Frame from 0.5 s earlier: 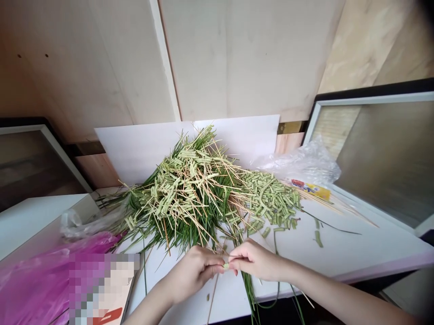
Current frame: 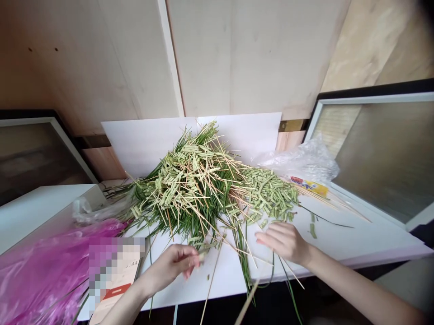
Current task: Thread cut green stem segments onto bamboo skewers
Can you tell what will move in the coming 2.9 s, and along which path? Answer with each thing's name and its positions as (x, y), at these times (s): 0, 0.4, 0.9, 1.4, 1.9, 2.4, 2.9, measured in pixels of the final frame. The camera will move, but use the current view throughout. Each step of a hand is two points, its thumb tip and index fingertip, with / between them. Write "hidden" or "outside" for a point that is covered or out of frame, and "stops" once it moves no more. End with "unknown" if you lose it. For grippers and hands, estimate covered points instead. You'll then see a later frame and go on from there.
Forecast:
short green stem segment: (201, 257) (210, 259) (222, 261) (225, 267) (231, 274) (231, 263) hidden
bamboo skewer: hidden hidden hidden hidden (251, 301) (254, 276) hidden
left hand: (208, 257)/(203, 273) (225, 262)/(224, 243) (222, 263)/(220, 260) (228, 271)/(225, 285) (233, 270)/(221, 288) (232, 257)/(216, 279) unknown
right hand: (254, 239)/(252, 243) (222, 245)/(215, 237) (224, 257)/(228, 272) (228, 266)/(232, 280) (236, 274)/(237, 269) (236, 255)/(236, 253) (264, 224)/(257, 226)

